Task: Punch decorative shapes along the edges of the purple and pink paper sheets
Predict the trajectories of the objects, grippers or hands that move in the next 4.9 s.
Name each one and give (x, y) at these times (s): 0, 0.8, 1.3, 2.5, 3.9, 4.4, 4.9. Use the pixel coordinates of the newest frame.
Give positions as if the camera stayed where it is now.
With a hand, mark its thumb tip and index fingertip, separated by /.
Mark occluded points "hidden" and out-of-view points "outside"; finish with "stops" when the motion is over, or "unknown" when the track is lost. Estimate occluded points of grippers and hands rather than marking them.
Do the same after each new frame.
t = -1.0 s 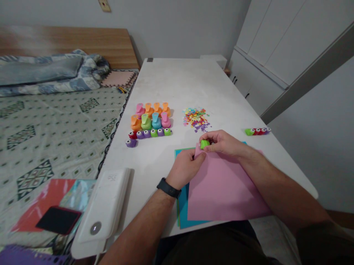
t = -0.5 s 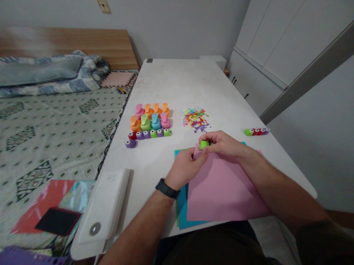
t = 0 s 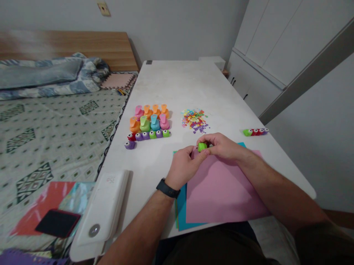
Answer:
small green paper punch: (202, 147) (204, 141) (205, 133) (206, 130) hidden (137, 145) (138, 144)
pink paper sheet: (225, 186) (225, 186) (225, 186) (224, 186) hidden hidden (222, 194)
right hand: (203, 155)/(200, 150) (202, 146)/(199, 141) (207, 128)/(202, 135) (207, 126)/(204, 128) (129, 146)/(133, 143) (134, 146)/(135, 140) (139, 136)/(144, 131)

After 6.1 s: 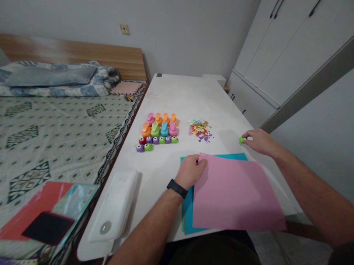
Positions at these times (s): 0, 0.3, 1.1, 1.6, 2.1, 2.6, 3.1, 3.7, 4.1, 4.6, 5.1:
small green paper punch: (242, 140) (226, 143) (217, 144) (211, 148) (210, 153) stops
left hand: (206, 160)/(202, 169) (206, 160)/(202, 169) (206, 160)/(203, 168) (207, 159)/(204, 167) (207, 158)/(203, 167) (207, 157)/(203, 168) (207, 157)/(203, 167) (208, 157)/(204, 167) (208, 157)/(203, 167) (209, 157)/(204, 168) (213, 160)/(207, 165)
right hand: (243, 141)/(242, 140) (228, 143)/(227, 142) (218, 146)/(218, 144) (212, 155)/(207, 145) (212, 161)/(206, 151) (212, 159)/(205, 152) stops

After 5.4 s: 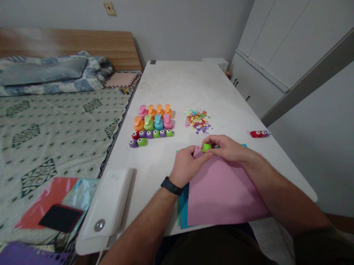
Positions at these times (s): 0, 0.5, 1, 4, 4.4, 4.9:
small green paper punch: (207, 148) (206, 146) (208, 140) (149, 142) stops
left hand: (212, 154)/(203, 157) (210, 153)/(203, 156) (205, 156)/(202, 159) (190, 147)/(195, 154) (201, 155)/(199, 162) (201, 155)/(199, 161)
right hand: (208, 153)/(204, 149) (206, 153)/(203, 148) (208, 142)/(205, 137) (164, 140)/(166, 133) (247, 129)/(247, 122) (253, 134)/(254, 133)

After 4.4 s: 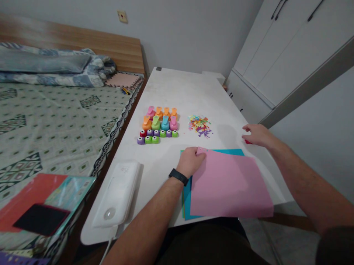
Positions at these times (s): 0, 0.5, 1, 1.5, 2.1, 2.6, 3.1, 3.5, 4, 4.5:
small red paper punch: (247, 141) (247, 140) (227, 140) (222, 141) (219, 141) (218, 142) (215, 140) (214, 140) stops
pink paper sheet: (228, 183) (230, 182) (228, 182) (229, 184) (228, 183) (227, 183) (227, 179) (226, 176) stops
left hand: (204, 154)/(202, 160) (205, 154)/(202, 160) (210, 155)/(210, 156) (210, 156)/(209, 156) (210, 155)/(209, 156) (210, 154)/(209, 157) (207, 150)/(205, 156) (206, 149)/(205, 153) stops
right hand: (242, 136)/(242, 130) (247, 141)/(248, 140) (228, 143)/(228, 140) (223, 144)/(224, 140) (220, 144)/(221, 141) (219, 145)/(220, 141) (215, 145)/(216, 139) (213, 146)/(211, 137) stops

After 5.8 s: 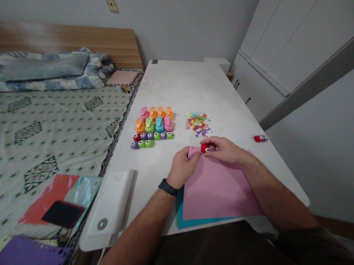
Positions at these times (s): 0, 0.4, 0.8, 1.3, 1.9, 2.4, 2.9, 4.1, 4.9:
small red paper punch: (205, 148) (205, 148) (206, 148) (205, 148) (206, 148) (204, 150) (204, 150) (204, 149) (209, 139)
left hand: (200, 153)/(200, 155) (201, 152)/(201, 154) (200, 152)/(200, 154) (201, 152)/(200, 155) (203, 154)/(202, 154) (208, 157)/(202, 156) (207, 157)/(200, 159) (207, 158)/(201, 155) (201, 156)/(200, 155)
right hand: (206, 154)/(201, 146) (206, 153)/(201, 145) (207, 155)/(202, 147) (206, 155)/(202, 150) (205, 155)/(204, 150) (205, 157)/(203, 152) (204, 157)/(203, 153) (206, 156)/(202, 151) (211, 135)/(206, 139)

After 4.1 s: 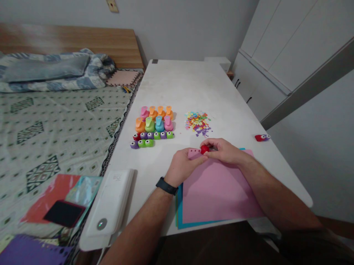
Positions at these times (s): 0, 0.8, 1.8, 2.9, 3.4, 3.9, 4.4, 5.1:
small red paper punch: (205, 149) (209, 138) (211, 134) (206, 136) (158, 145) (154, 148) (154, 145) (154, 145)
left hand: (208, 157)/(202, 154) (201, 155)/(200, 154) (200, 155)/(200, 154) (199, 155)/(199, 155) (196, 153)/(199, 150) unknown
right hand: (206, 155)/(202, 150) (211, 134)/(207, 138) (213, 132)/(209, 133) (207, 136)/(207, 132) (155, 147)/(160, 141) (155, 149)/(156, 144) (161, 134)/(163, 130) (183, 137)/(176, 135)

